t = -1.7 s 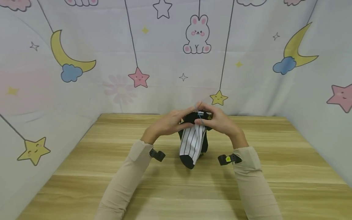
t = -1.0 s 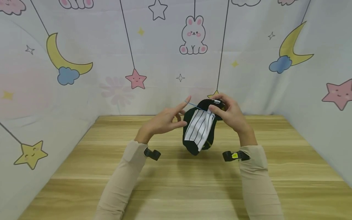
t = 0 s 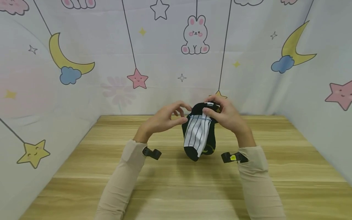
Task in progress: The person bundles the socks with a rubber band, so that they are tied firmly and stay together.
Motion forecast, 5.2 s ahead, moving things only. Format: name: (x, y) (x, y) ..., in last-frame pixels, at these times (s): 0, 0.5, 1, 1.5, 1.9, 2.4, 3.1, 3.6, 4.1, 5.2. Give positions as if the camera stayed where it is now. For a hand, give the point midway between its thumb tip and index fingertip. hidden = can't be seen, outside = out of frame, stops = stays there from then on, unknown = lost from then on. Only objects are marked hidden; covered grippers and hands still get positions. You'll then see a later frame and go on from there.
bundle of striped and dark green socks: (200, 130) (196, 135) (195, 136) (193, 136) (190, 136) (188, 132) (184, 125) (184, 118) (183, 122) (179, 114)
blue rubber band: (200, 117) (198, 122) (199, 124) (197, 124) (197, 126) (195, 124) (193, 115) (195, 111) (191, 116) (193, 114)
left hand: (186, 116) (190, 116) (191, 127) (190, 125) (188, 125) (187, 122) (183, 115) (179, 106) (179, 110) (170, 99)
right hand: (200, 108) (195, 111) (195, 112) (193, 112) (191, 114) (192, 111) (202, 104) (205, 106) (197, 123) (204, 132)

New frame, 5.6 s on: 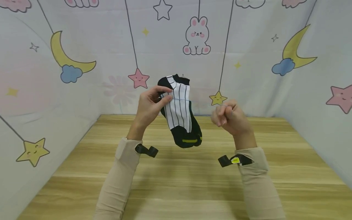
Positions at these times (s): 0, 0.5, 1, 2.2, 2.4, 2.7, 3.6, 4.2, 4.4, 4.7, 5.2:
bundle of striped and dark green socks: (179, 111) (177, 106) (181, 108) (178, 120) (178, 121) (179, 125) (175, 127) (175, 124) (176, 124) (182, 120) (187, 118)
blue rubber band: (193, 102) (197, 94) (195, 100) (184, 113) (184, 114) (187, 117) (189, 113) (185, 109) (186, 110) (189, 107) (192, 107)
left hand: (168, 95) (165, 93) (170, 99) (176, 104) (178, 106) (183, 110) (187, 111) (183, 102) (183, 102) (182, 99) (183, 102)
right hand: (221, 114) (215, 87) (207, 88) (186, 98) (186, 98) (188, 98) (181, 107) (187, 105) (189, 103) (195, 99) (199, 97)

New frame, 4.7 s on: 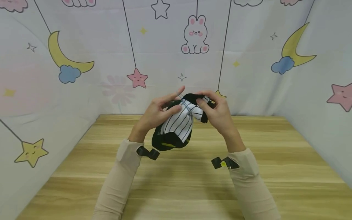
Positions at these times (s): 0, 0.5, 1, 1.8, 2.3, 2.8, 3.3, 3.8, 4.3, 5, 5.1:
bundle of striped and dark green socks: (180, 120) (185, 117) (185, 120) (187, 122) (195, 114) (190, 116) (187, 115) (185, 118) (181, 121) (181, 127) (181, 128)
blue rubber band: (186, 106) (190, 106) (190, 109) (193, 112) (203, 103) (202, 105) (202, 106) (200, 112) (196, 116) (195, 123) (195, 124)
left hand: (179, 98) (180, 101) (182, 107) (183, 111) (184, 115) (178, 112) (174, 105) (172, 104) (170, 109) (171, 118) (171, 120)
right hand: (193, 99) (197, 97) (196, 99) (198, 100) (209, 91) (209, 94) (210, 95) (208, 104) (205, 109) (200, 118) (200, 120)

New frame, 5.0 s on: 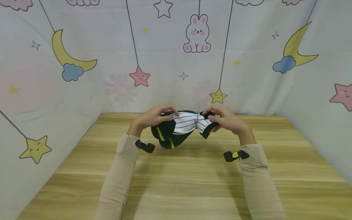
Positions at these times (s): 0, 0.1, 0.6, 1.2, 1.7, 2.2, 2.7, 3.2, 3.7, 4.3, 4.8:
bundle of striped and dark green socks: (183, 125) (183, 126) (182, 131) (183, 138) (184, 143) (184, 146) stops
blue rubber band: (197, 121) (197, 123) (196, 128) (196, 136) (196, 141) (196, 143) stops
left hand: (173, 117) (173, 118) (174, 122) (175, 129) (177, 134) (176, 139) (176, 138) (175, 140) (175, 141) (181, 141) (181, 145)
right hand: (202, 116) (202, 118) (200, 125) (202, 133) (203, 137) (203, 140) (202, 140) (202, 141) (202, 142) (198, 140) (197, 143)

